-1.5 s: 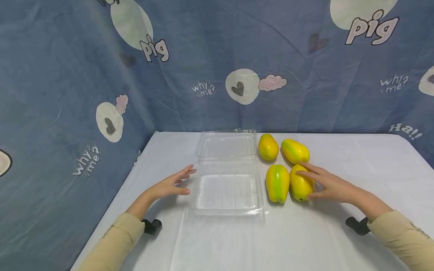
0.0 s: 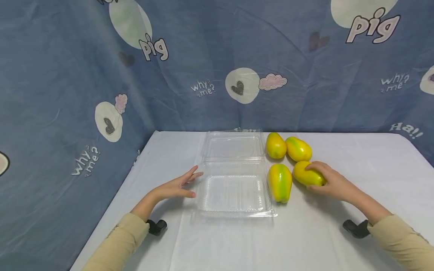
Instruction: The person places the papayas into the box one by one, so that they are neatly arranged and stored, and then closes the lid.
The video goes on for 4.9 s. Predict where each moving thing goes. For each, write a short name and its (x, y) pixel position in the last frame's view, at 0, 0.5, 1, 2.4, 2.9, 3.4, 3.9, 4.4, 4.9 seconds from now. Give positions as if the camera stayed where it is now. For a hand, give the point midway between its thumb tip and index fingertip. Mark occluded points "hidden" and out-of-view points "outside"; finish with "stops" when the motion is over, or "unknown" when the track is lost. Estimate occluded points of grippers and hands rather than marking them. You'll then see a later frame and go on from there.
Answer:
yellow papaya: (308, 174) (311, 174) (313, 175) (294, 160) (273, 163) (264, 167) (259, 169) (254, 174) (253, 175)
right hand: (299, 178) (305, 172) (310, 171) (293, 153) (272, 158) (262, 161) (257, 163) (250, 167) (250, 168)

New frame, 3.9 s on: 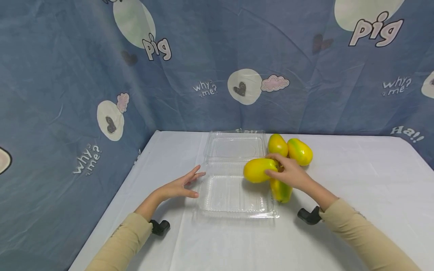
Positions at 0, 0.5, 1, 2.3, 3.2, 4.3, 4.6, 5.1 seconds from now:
yellow papaya: (261, 170) (256, 175) (255, 176) (248, 178) stops
yellow papaya with green stripe: (281, 190) (281, 190) (281, 190) (284, 186) (289, 176) (288, 173) (282, 178) (268, 189)
right hand: (258, 164) (252, 168) (252, 169) (275, 180) (280, 177) (285, 168) (280, 173) (268, 183)

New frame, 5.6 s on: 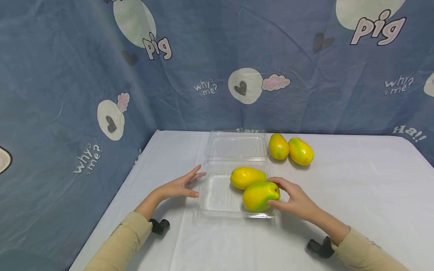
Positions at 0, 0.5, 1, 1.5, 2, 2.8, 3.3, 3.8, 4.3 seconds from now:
yellow papaya: (301, 151) (301, 151) (301, 151) (301, 151) (301, 151) (300, 152) (299, 155) (301, 157) (299, 161)
right hand: (260, 190) (258, 193) (264, 189) (282, 167) (294, 145) (289, 146) (295, 151) (297, 154) (297, 159)

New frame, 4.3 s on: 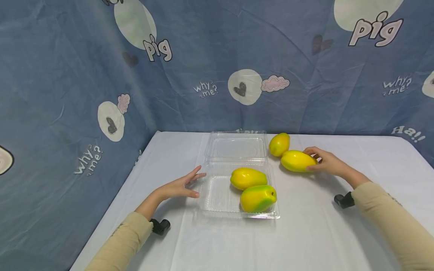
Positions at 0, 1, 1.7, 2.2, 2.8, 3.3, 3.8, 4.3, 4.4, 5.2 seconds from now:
yellow papaya: (298, 161) (298, 161) (287, 162) (263, 171) (241, 187) (232, 200) (229, 203) stops
right hand: (297, 160) (297, 157) (288, 159) (266, 169) (242, 185) (229, 197) (224, 202) (225, 203) stops

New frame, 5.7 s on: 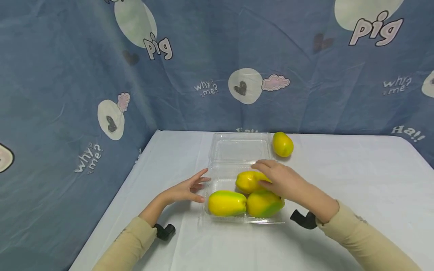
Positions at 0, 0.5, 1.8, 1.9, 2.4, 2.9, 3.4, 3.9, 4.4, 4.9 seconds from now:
yellow papaya: (283, 145) (283, 145) (284, 147) (284, 148) (287, 149) (289, 149) (290, 150) (291, 142) (280, 141) (259, 153)
right hand: (249, 176) (278, 144) (281, 147) (281, 147) (282, 148) (284, 148) (284, 147) (287, 140) (276, 139) (255, 151)

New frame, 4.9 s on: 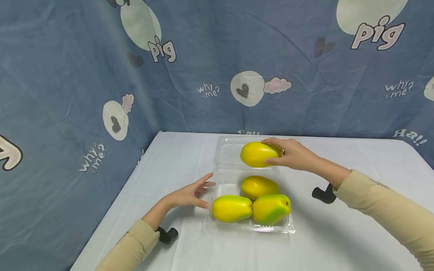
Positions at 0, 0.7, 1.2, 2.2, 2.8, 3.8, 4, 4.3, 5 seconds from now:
yellow papaya: (260, 154) (237, 170) (234, 183) (233, 188) stops
right hand: (256, 153) (232, 168) (227, 179) (230, 184) (249, 151) (276, 150) (275, 154) (273, 155) (275, 147)

